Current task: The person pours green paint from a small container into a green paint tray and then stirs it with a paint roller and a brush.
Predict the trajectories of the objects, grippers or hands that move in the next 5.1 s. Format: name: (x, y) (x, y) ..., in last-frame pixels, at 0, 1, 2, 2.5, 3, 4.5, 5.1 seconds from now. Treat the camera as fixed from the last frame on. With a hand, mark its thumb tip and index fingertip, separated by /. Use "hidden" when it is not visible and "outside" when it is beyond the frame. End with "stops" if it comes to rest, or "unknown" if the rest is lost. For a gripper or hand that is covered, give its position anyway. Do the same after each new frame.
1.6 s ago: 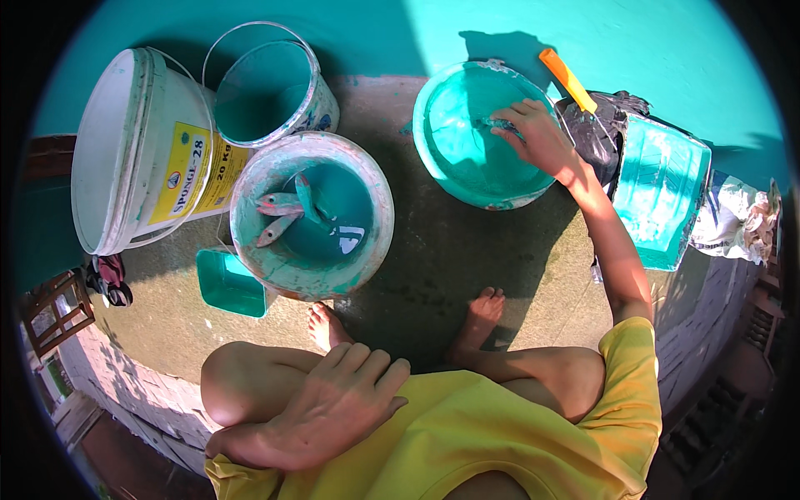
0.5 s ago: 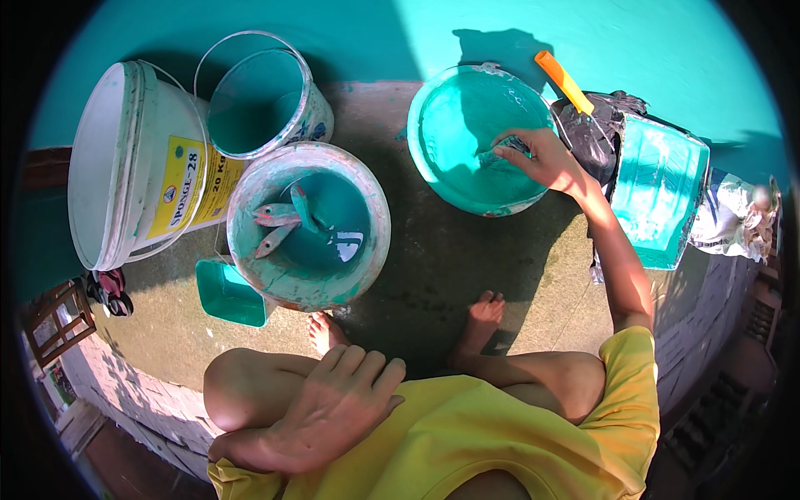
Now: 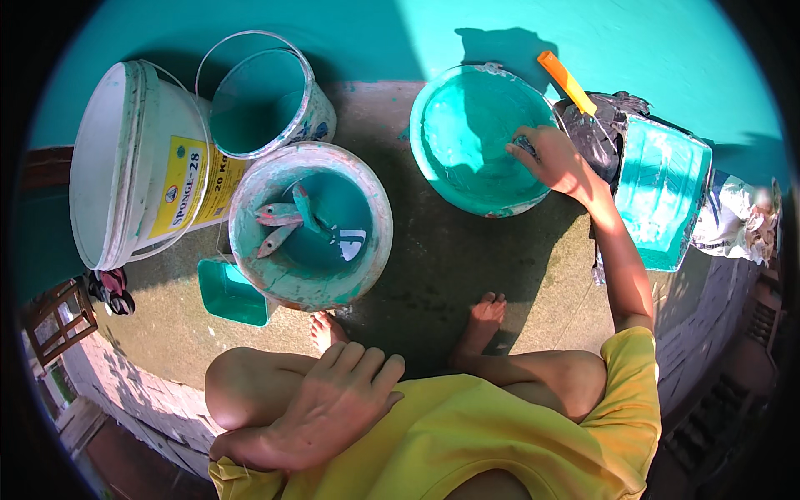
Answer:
paint-covered stirring spatula: (518, 142) (490, 131) (535, 127) (587, 115) (517, 119) (492, 129) (489, 142)
right hand: (512, 149)/(517, 140) (489, 140)/(488, 125) (590, 118)/(574, 120) (662, 139)/(646, 122) (527, 128)/(526, 112) (497, 139)/(495, 123) (500, 150)/(496, 132)

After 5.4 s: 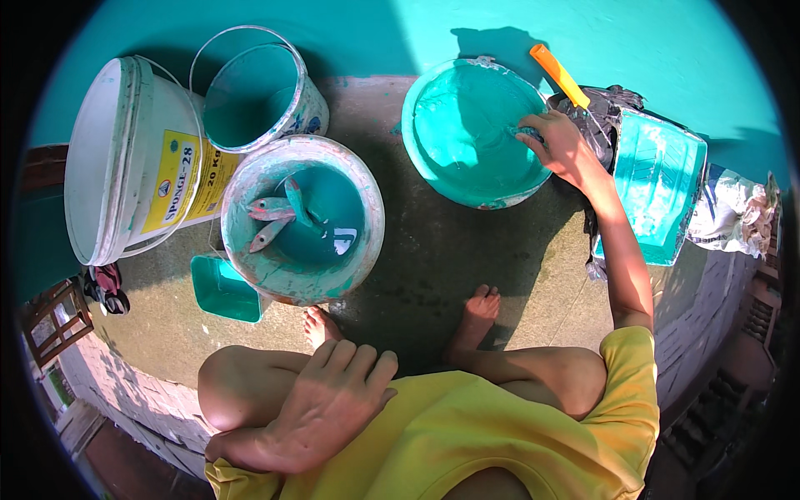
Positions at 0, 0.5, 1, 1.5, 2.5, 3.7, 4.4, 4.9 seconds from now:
paint-covered stirring spatula: (520, 131) (485, 125) (523, 147) (547, 122) (532, 83) (462, 64) (459, 161) (485, 174)
left hand: (386, 391)/(382, 363) (386, 393)/(384, 362) (386, 392)/(382, 365) (387, 398)/(385, 363) (392, 394)/(388, 367) (388, 395)/(388, 367) (387, 401)/(389, 377) (386, 408)/(383, 390)
right hand: (521, 138)/(523, 123) (495, 135)/(495, 119) (530, 137)/(529, 140) (604, 119)/(590, 116) (546, 72)/(547, 64) (435, 32)/(439, 16) (466, 174)/(461, 158) (504, 176)/(491, 162)

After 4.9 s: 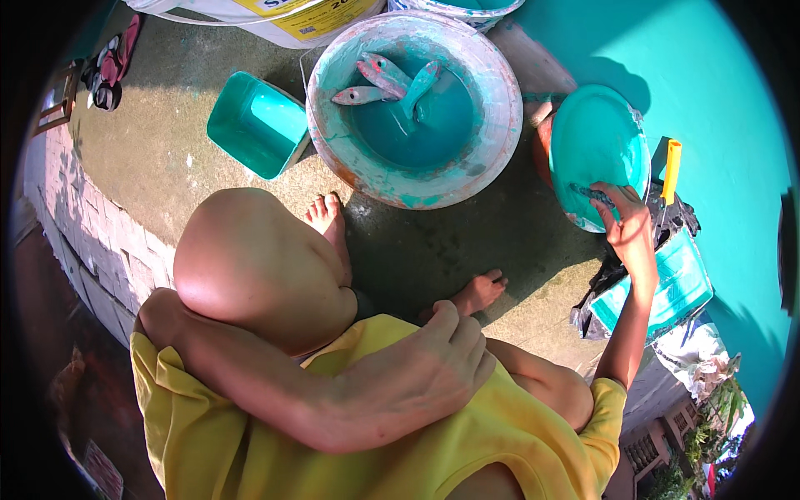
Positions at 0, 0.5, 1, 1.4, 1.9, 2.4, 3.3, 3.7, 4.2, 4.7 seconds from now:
paint-covered stirring spatula: (586, 192) (614, 146) (611, 197) (638, 165) (610, 199) (616, 170) (607, 195) (606, 152) (594, 171) (617, 200)
left hand: (444, 361)/(447, 340) (382, 357)/(440, 345) (427, 351)/(443, 337) (403, 352)/(436, 340) (419, 353)/(437, 341) (406, 357)/(432, 327) (418, 363)/(445, 330) (421, 350)/(436, 335) (402, 358)/(432, 328) (395, 356)/(425, 325)
right hand: (599, 205)/(598, 188) (629, 157)/(636, 144) (633, 202)/(627, 205) (651, 187)/(660, 176) (620, 203)/(621, 194) (621, 181)/(628, 171) (612, 202)/(617, 194) (615, 169)/(623, 159) (603, 183)/(610, 173) (617, 201)/(624, 195)

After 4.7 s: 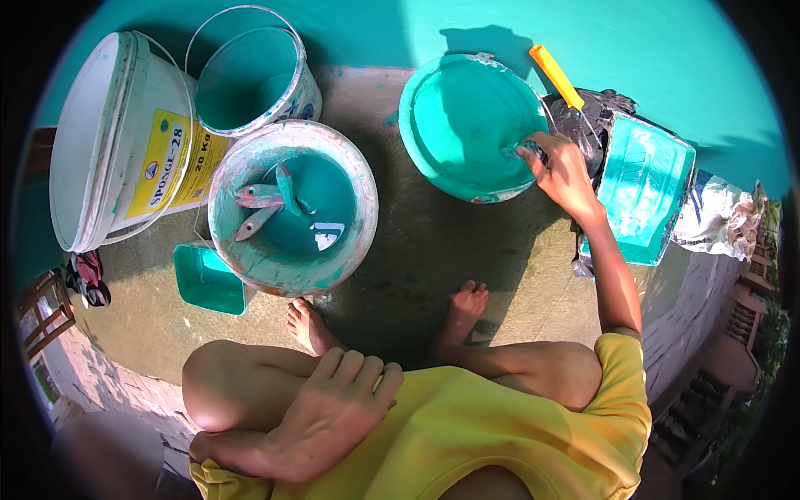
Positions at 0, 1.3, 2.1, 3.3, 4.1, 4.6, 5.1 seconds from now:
paint-covered stirring spatula: (522, 149) (545, 130) (618, 121) (536, 107) (461, 132) (530, 122) (474, 112)
right hand: (522, 151)/(527, 139) (608, 145)/(598, 142) (690, 185)/(687, 165) (558, 117)/(558, 102) (478, 144)/(476, 123) (540, 123)/(543, 113) (482, 119)/(486, 104)

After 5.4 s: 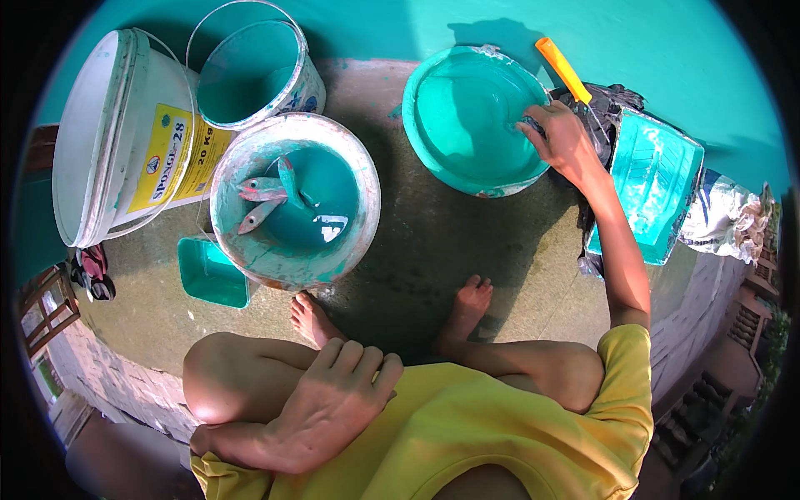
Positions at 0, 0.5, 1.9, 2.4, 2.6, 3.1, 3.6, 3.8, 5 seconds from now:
paint-covered stirring spatula: (521, 124) (491, 101) (487, 107) (499, 145) (499, 103) (497, 145) (533, 144) (491, 149) (561, 125)
right hand: (521, 129)/(526, 115) (507, 107)/(512, 97) (502, 114)/(505, 99) (502, 145)/(508, 130) (501, 110)/(509, 98) (495, 151)/(503, 138) (527, 147)/(538, 141) (490, 154)/(498, 142) (620, 149)/(612, 146)

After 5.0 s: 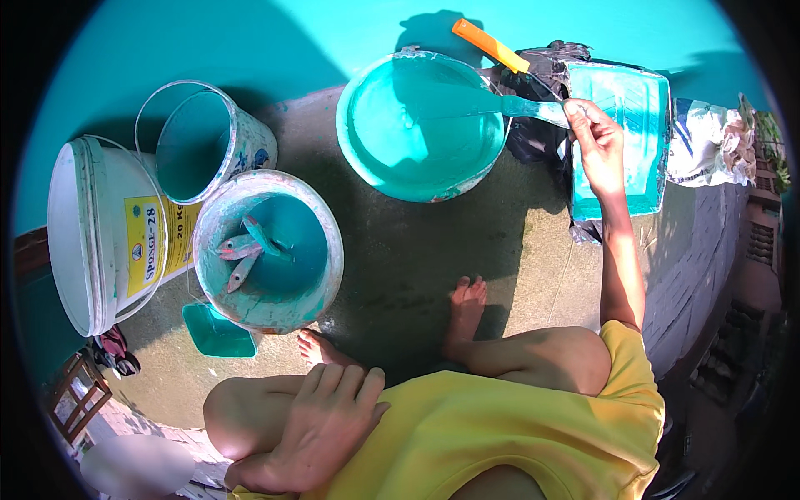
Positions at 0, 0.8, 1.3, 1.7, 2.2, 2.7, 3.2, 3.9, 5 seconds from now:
paint-covered stirring spatula: (500, 105) (566, 93) (470, 88) (446, 67) (440, 58) stops
green paint tray: (626, 140) (626, 140) (626, 140) (626, 140) (626, 140) (607, 141) (658, 260) (678, 302) (677, 320)
left hand: (382, 407)/(373, 378) (371, 406)/(366, 394) (383, 407)/(374, 385) (376, 405)/(369, 377) (358, 383)/(354, 358) (369, 346)/(364, 324) (366, 349)/(360, 325) (350, 343)/(347, 319) (342, 339)/(339, 317)
right hand: (568, 110)/(561, 109) (656, 137)/(651, 119) (494, 83)/(492, 63) (438, 65)/(440, 46) (639, 138)/(657, 142) (646, 200)/(632, 194) (669, 350)/(665, 339) (673, 340)/(691, 343) (697, 357)/(698, 356)

